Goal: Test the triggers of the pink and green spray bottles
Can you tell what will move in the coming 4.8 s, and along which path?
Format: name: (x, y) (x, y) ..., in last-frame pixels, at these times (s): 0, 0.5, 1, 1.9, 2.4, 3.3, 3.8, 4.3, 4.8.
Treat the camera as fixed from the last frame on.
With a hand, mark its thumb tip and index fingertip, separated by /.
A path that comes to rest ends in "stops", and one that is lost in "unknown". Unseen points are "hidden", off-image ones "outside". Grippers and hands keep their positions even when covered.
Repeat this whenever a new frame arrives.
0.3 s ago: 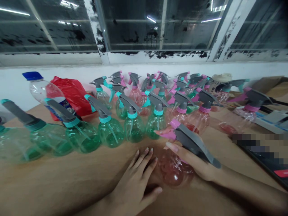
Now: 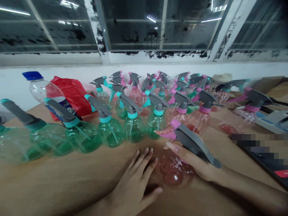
pink spray bottle: (179, 158) (179, 158) (179, 159) (178, 156) (178, 156) (177, 156) (177, 159) (179, 160) (215, 163)
left hand: (159, 189)/(158, 160) (159, 189)/(158, 160) (160, 190)/(159, 160) (160, 190)/(159, 161) (160, 190)/(159, 161) (159, 190)/(158, 160) (160, 191)/(158, 162) (160, 187)/(156, 160) (172, 184)/(170, 163)
right hand: (169, 145)/(160, 148) (169, 146)/(159, 146) (169, 144)/(164, 148) (168, 144)/(159, 136) (169, 145)/(158, 132) (168, 146)/(160, 134) (165, 150)/(164, 143) (173, 166)/(175, 146) (220, 173)/(219, 154)

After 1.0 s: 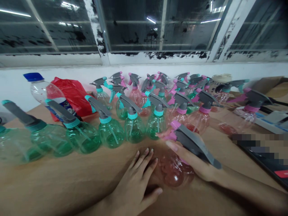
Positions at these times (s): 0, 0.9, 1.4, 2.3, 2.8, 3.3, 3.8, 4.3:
pink spray bottle: (179, 159) (178, 157) (178, 157) (177, 157) (177, 159) (179, 160) (215, 163) (232, 128)
left hand: (160, 191)/(159, 161) (160, 191)/(159, 162) (161, 191)/(159, 162) (160, 190)/(158, 161) (160, 191)/(158, 163) (160, 188)/(157, 161) (173, 184)/(170, 164) (201, 179)/(201, 162)
right hand: (169, 144)/(164, 149) (168, 144)/(159, 137) (169, 145)/(158, 133) (168, 146)/(159, 135) (165, 151)/(164, 143) (173, 166)/(175, 146) (219, 173)/(219, 154) (241, 128)/(238, 122)

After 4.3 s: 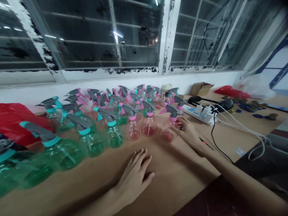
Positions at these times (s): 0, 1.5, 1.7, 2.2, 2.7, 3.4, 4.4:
pink spray bottle: (170, 127) (165, 120) stops
pink spray bottle: (179, 107) (188, 110) (186, 128) (122, 173) (82, 197) (60, 188) (64, 183)
left hand: (152, 173)/(152, 159) (163, 162)/(165, 149) (164, 165)/(163, 144) (131, 195)/(125, 159) outside/(109, 171) outside/(105, 172) (105, 209)/(105, 173)
right hand: (170, 126)/(171, 121) (186, 105)/(187, 107) (182, 120)/(184, 119) (122, 172)/(128, 164) (77, 186)/(73, 173) (83, 166)/(82, 170) (84, 165)/(81, 160)

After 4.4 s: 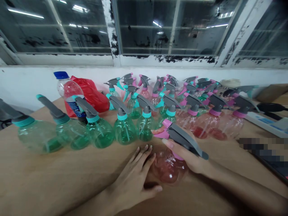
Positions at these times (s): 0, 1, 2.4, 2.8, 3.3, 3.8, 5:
right hand: (164, 143)/(159, 136) (165, 142)/(162, 142) (164, 144)/(160, 135) (163, 141)/(165, 142) (164, 142)/(161, 135) stops

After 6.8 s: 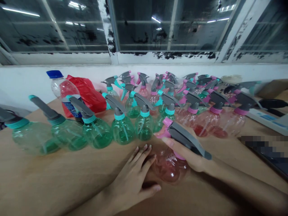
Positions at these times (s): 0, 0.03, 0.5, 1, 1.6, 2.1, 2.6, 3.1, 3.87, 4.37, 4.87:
pink spray bottle: (173, 155) (173, 155) (173, 157) (196, 159) (221, 161) outside (278, 113) (254, 117) stops
green spray bottle: (31, 134) (31, 134) (31, 134) (31, 134) (31, 134) (31, 134) (31, 134) (31, 134) (31, 134) (38, 138) (4, 183)
left hand: (159, 189)/(156, 158) (159, 189)/(156, 158) (160, 189)/(156, 158) (160, 190)/(156, 159) (174, 186)/(176, 162) (218, 174)/(226, 155) (217, 166)/(229, 150) (210, 169)/(226, 157) (5, 183)/(12, 173) (44, 140)/(34, 131) (20, 189)/(9, 169)
right hand: (163, 140)/(163, 141) (163, 140)/(166, 144) (164, 147)/(158, 133) unknown

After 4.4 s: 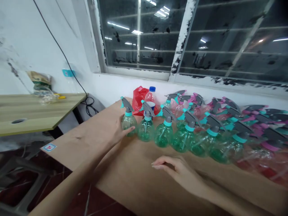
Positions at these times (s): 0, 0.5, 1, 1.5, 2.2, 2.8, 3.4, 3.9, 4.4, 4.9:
green spray bottle: (129, 120) (130, 140) (214, 167) (266, 181) (279, 179) (280, 176) (278, 175) (277, 175) outside (285, 176)
left hand: (132, 123)/(127, 115) (135, 147)/(128, 133) (222, 183)/(204, 152) (272, 206)/(246, 161) (231, 200)/(224, 167) (226, 196)/(222, 168) (223, 193)/(220, 171) stops
right hand: (158, 166)/(153, 169) (184, 178)/(193, 187) (270, 208)/outside outside/(281, 169) (264, 162)/(253, 150) (265, 159)/(252, 149) (265, 160)/(253, 148) (264, 161)/(252, 149) (279, 165)/(262, 159) (269, 164)/(258, 149)

